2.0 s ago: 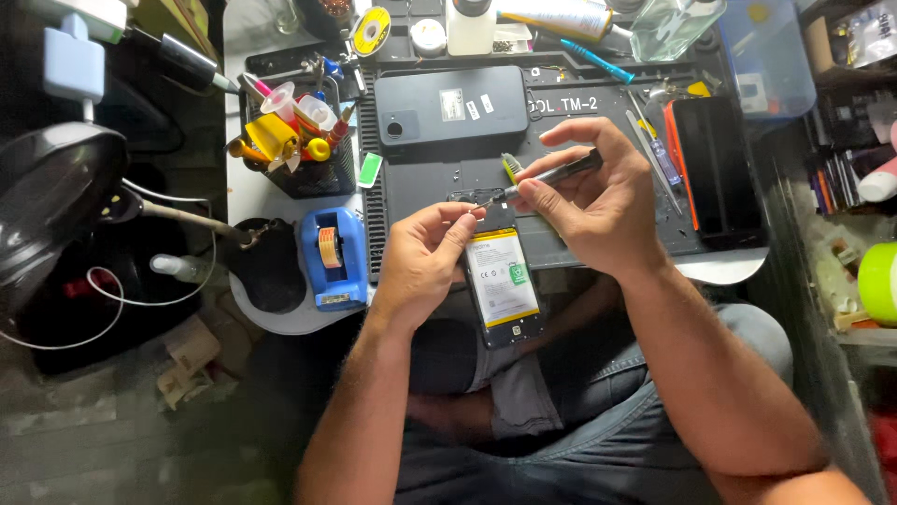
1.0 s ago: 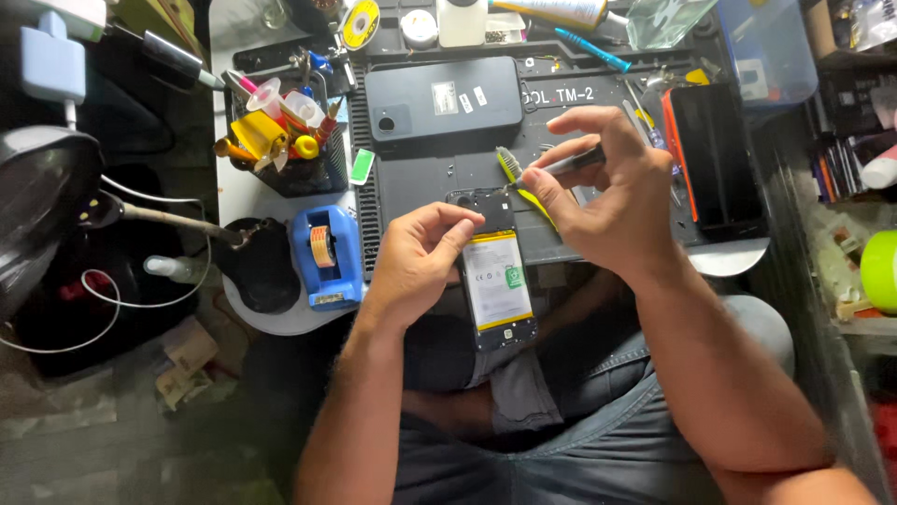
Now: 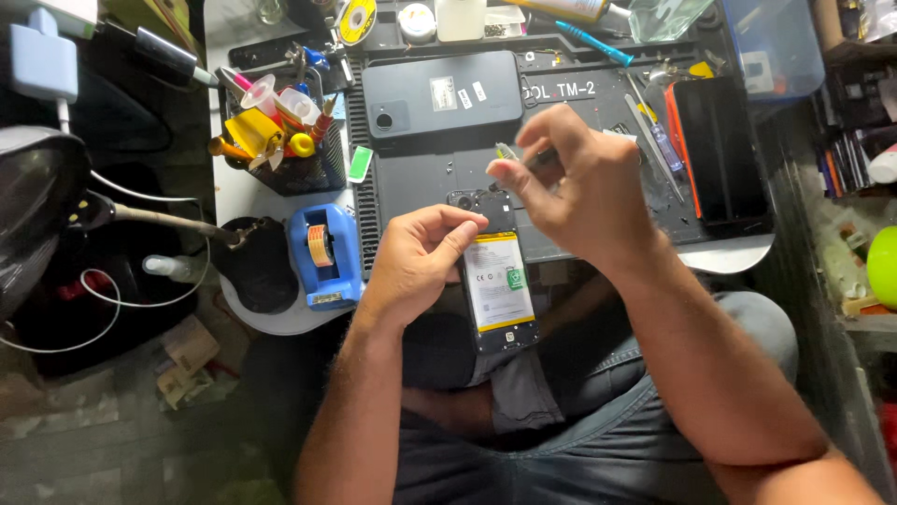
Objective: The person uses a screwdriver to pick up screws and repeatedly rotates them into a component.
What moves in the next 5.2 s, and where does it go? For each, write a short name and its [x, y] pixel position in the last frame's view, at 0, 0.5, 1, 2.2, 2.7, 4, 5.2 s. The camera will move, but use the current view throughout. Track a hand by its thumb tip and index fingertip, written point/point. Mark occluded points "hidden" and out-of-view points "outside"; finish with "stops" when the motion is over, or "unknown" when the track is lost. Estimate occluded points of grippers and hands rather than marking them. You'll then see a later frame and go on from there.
dark precision screwdriver: [534, 163] [522, 159] [509, 157] [500, 161] [501, 157] [543, 175] [552, 183]
right hand: [501, 163]/[521, 146] [494, 152]/[523, 151] [492, 175]/[497, 133] [476, 161]/[509, 148] [486, 169]/[493, 129] [515, 179]/[543, 149] [518, 188]/[538, 163]

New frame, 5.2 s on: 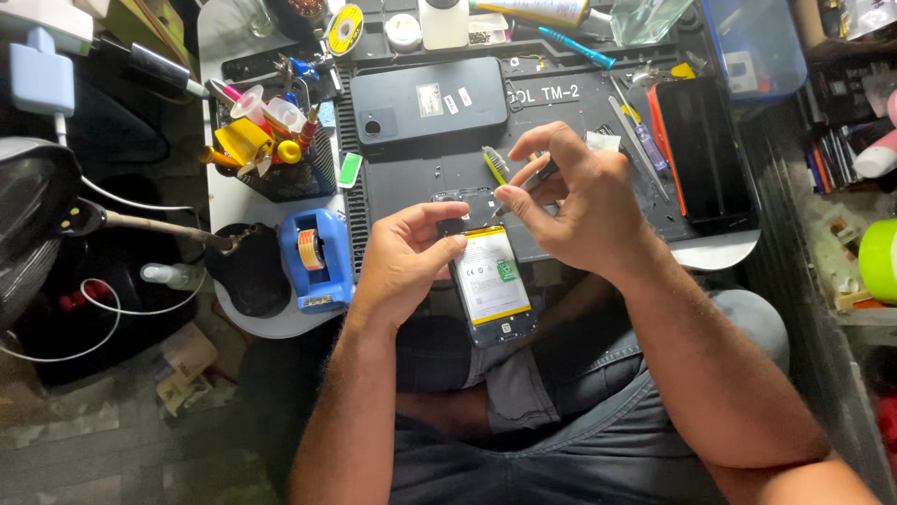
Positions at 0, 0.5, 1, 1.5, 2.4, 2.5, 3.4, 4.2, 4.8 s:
left hand: [463, 238]/[472, 211] [464, 225]/[473, 224] [463, 222]/[472, 226] [463, 222]/[472, 229] [464, 227]/[473, 229] [463, 226]/[472, 229] [464, 238]/[474, 214] stops
right hand: [499, 189]/[517, 164] [494, 184]/[521, 155] [495, 185]/[521, 152] [492, 188]/[519, 154] [495, 194]/[515, 165] [492, 194]/[516, 163] [498, 195]/[517, 165] [507, 211]/[500, 172] [511, 202]/[507, 183]

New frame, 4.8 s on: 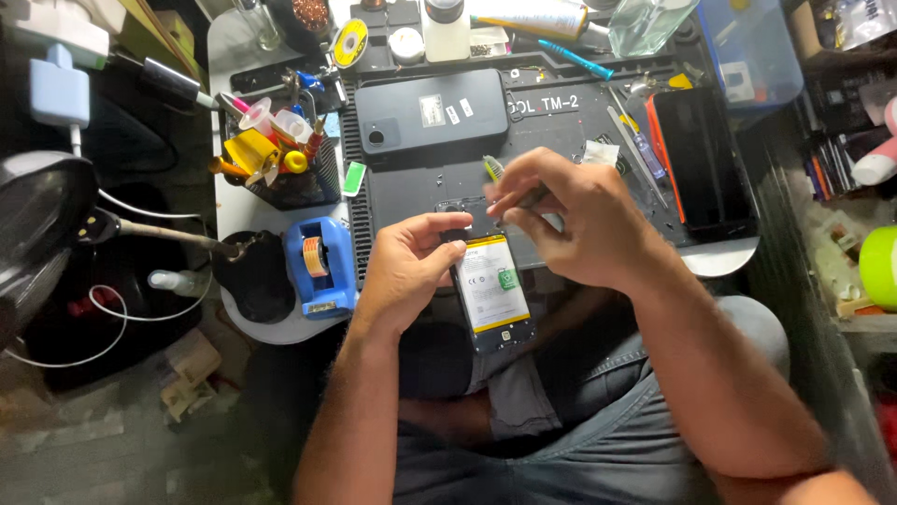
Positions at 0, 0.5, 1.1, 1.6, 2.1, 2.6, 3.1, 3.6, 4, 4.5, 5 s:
dark precision screwdriver: [527, 201] [523, 204] [530, 203] [528, 204] [520, 204] [489, 149] [517, 177] [517, 191] stops
left hand: [463, 247]/[475, 221] [459, 250]/[468, 241] [458, 256]/[470, 235] [451, 256]/[462, 242] [447, 256]/[457, 242] [442, 253]/[457, 236] [446, 229]/[461, 223] [455, 228]/[464, 226] stops
right hand: [510, 212]/[506, 193] [500, 229]/[500, 180] [506, 222]/[503, 189] [502, 221]/[521, 191] [503, 217]/[511, 195] [466, 145]/[482, 127] [492, 189]/[509, 145] [492, 201]/[504, 159] [496, 200]/[504, 159] [496, 197]/[507, 157] [494, 197]/[510, 168]

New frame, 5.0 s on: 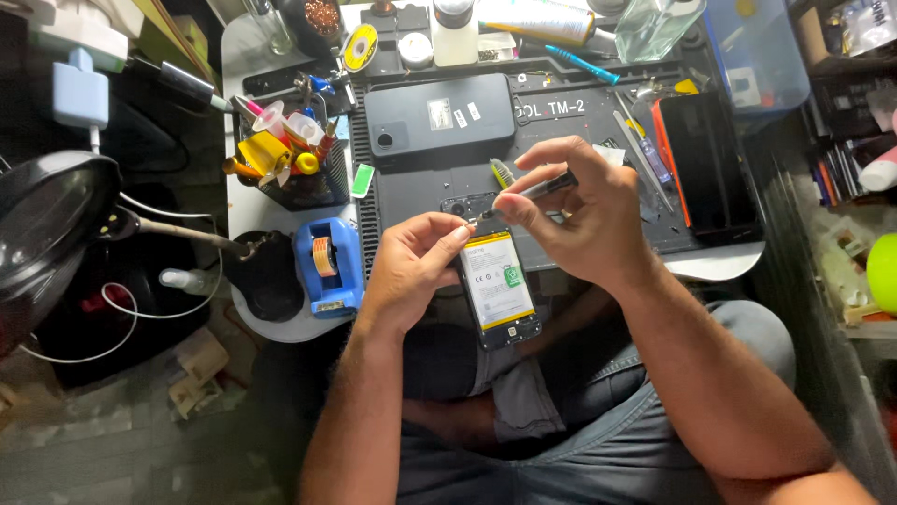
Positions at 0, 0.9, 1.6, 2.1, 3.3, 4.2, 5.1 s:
left hand: [468, 232]/[474, 230] [452, 260]/[466, 224] [470, 244]/[472, 224] [465, 230]/[471, 225] [468, 257]/[476, 216] [464, 261]/[477, 216] [465, 262]/[473, 208]
right hand: [505, 198]/[522, 169] [500, 207]/[503, 170] [508, 199]/[519, 166] [505, 199]/[519, 167] [491, 206]/[505, 168] [489, 210]/[494, 185] [492, 217]/[494, 194]

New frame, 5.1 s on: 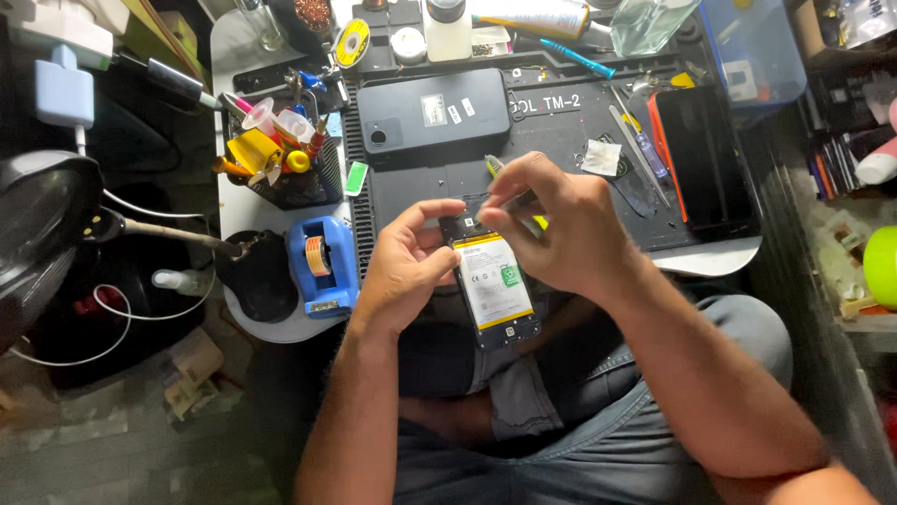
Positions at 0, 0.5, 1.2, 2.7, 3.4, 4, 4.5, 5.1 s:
dark precision screwdriver: [513, 203] [509, 199] [501, 206] [475, 155] [519, 173] [519, 179] [517, 191] [541, 160]
left hand: [461, 260]/[468, 205] [457, 260]/[448, 192] [457, 263]/[451, 197] [463, 246]/[439, 204] [442, 219]/[464, 215] [452, 223]/[465, 219] stops
right hand: [487, 214]/[489, 191] [479, 217]/[477, 182] [472, 223]/[490, 199] [459, 151]/[475, 131] [498, 164]/[521, 144] [495, 170]/[518, 150] [487, 193]/[508, 157] [515, 159]/[543, 128]

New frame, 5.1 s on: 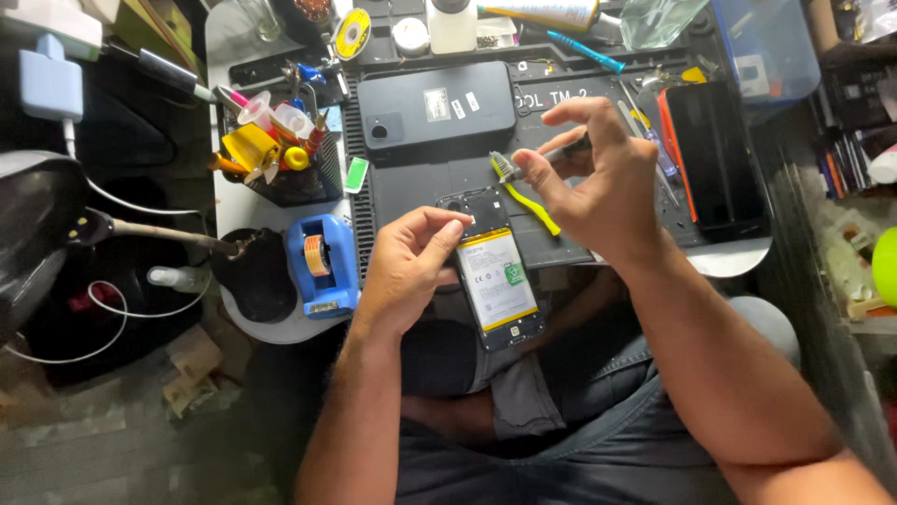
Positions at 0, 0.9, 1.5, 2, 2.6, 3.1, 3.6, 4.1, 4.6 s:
dark precision screwdriver: [551, 157] [519, 150] [520, 153] [522, 152] [518, 157] [512, 152] [511, 155] [510, 170] [504, 174]
left hand: [459, 226]/[473, 221] [462, 225]/[473, 220] [460, 222]/[470, 218] [436, 222]/[447, 224] [432, 221]/[440, 221] [429, 219]/[437, 217] [433, 219]/[441, 217] [445, 221]/[453, 217] [446, 218]/[455, 215]
right hand: [524, 155]/[553, 123] [499, 147]/[512, 132] [501, 148]/[525, 139] [496, 163]/[501, 145] [498, 160]/[506, 147] [490, 167]/[489, 113] [494, 163]/[504, 136] [485, 179]/[493, 135] [482, 185]/[484, 139]

